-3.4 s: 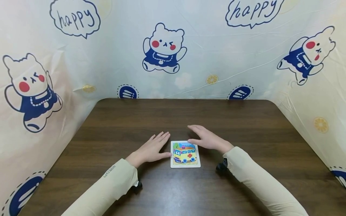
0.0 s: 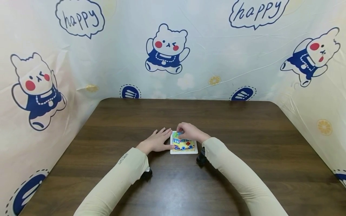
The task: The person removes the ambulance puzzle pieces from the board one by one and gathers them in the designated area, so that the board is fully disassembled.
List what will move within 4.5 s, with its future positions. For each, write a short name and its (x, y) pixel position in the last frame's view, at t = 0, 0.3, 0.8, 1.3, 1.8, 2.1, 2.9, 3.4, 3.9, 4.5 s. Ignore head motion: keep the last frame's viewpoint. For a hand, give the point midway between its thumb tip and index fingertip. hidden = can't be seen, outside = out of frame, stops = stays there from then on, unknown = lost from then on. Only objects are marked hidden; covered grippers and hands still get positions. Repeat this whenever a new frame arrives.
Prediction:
green corner puzzle piece: (176, 135) (176, 135) (176, 134) (176, 134) (178, 133) (183, 130) (202, 130) (204, 134) stops
right hand: (173, 136) (172, 134) (172, 133) (173, 133) (175, 131) (180, 129) (199, 128) (201, 132) stops

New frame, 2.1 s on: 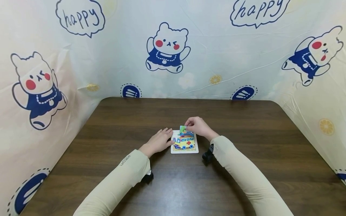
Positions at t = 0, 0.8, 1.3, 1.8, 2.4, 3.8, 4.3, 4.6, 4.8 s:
green corner puzzle piece: (183, 130) (202, 129) (204, 133) (205, 134) (205, 134) (206, 138) hidden hidden hidden
right hand: (180, 128) (200, 127) (202, 131) (202, 132) (203, 132) (179, 133) (176, 137) stops

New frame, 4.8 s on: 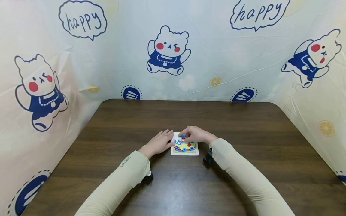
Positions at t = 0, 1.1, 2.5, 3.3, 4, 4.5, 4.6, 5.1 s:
blue puzzle piece with red siren: (184, 136) (184, 135) (184, 136) (184, 135) (200, 126) (210, 129) (212, 130) (215, 134)
right hand: (176, 139) (180, 135) (180, 140) (180, 135) (197, 125) (208, 128) (209, 129) (212, 132)

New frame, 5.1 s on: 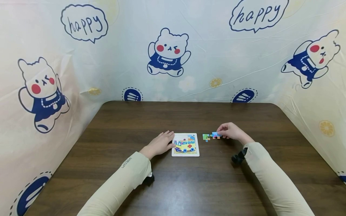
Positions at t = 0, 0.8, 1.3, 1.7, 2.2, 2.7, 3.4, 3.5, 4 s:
right hand: (213, 133) (213, 135) (212, 134) (202, 130) (190, 133) (184, 140) stops

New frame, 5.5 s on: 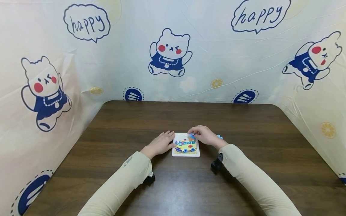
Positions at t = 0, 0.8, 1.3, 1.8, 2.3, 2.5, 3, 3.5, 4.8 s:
blue and orange corner puzzle piece: (192, 136) (194, 134) (204, 129) (217, 129) (226, 133) (228, 135) (227, 138) stops
right hand: (186, 136) (191, 132) (201, 127) (215, 127) (224, 131) (225, 133) (224, 135) (224, 136) (204, 126)

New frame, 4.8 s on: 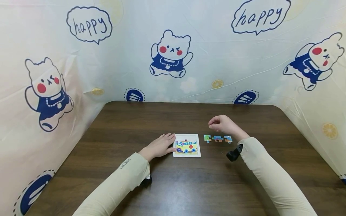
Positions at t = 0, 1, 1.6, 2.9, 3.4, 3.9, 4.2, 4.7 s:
ambulance windshield puzzle piece: (179, 145) (179, 145) (179, 144) (179, 144) (181, 142) (188, 139) (195, 138) (205, 140)
right hand: (205, 126) (178, 141) (177, 144) (177, 143) (179, 141) (186, 137) (193, 137) (204, 138)

